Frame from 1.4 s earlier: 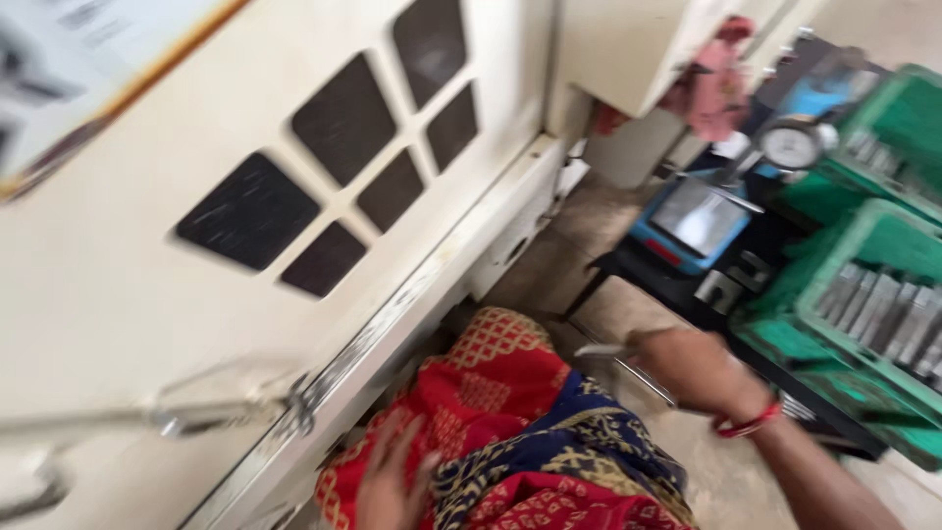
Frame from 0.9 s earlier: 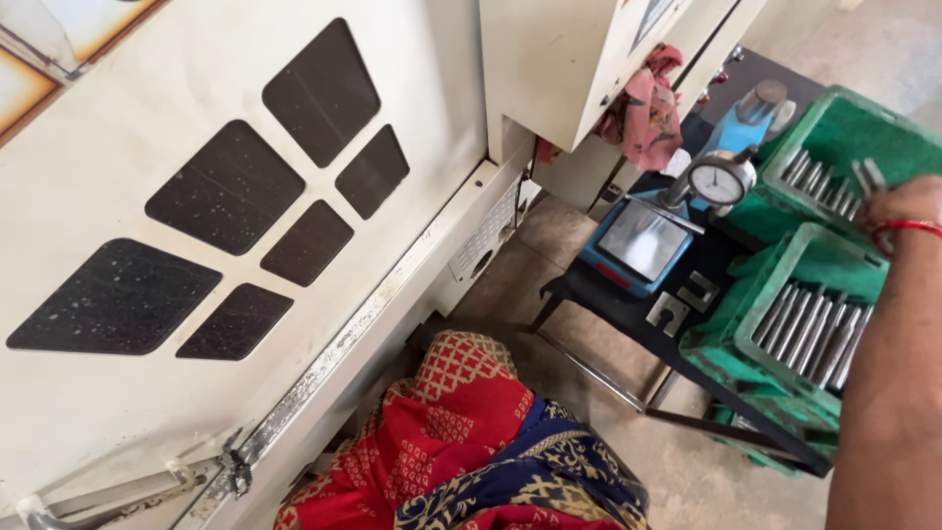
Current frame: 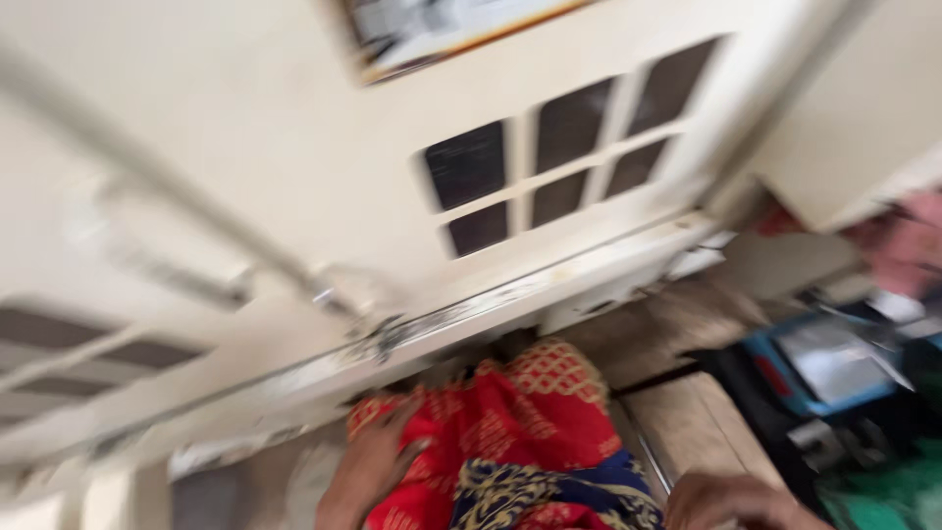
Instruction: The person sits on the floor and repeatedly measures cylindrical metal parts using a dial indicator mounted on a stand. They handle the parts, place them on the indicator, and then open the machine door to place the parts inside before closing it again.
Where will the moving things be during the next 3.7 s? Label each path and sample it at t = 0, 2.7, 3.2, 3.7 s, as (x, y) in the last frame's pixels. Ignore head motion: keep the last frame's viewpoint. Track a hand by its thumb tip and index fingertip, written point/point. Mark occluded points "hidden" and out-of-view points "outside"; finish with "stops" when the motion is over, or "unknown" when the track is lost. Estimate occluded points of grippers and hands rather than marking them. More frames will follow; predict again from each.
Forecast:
left hand: (424, 444)/(416, 394) outside outside outside

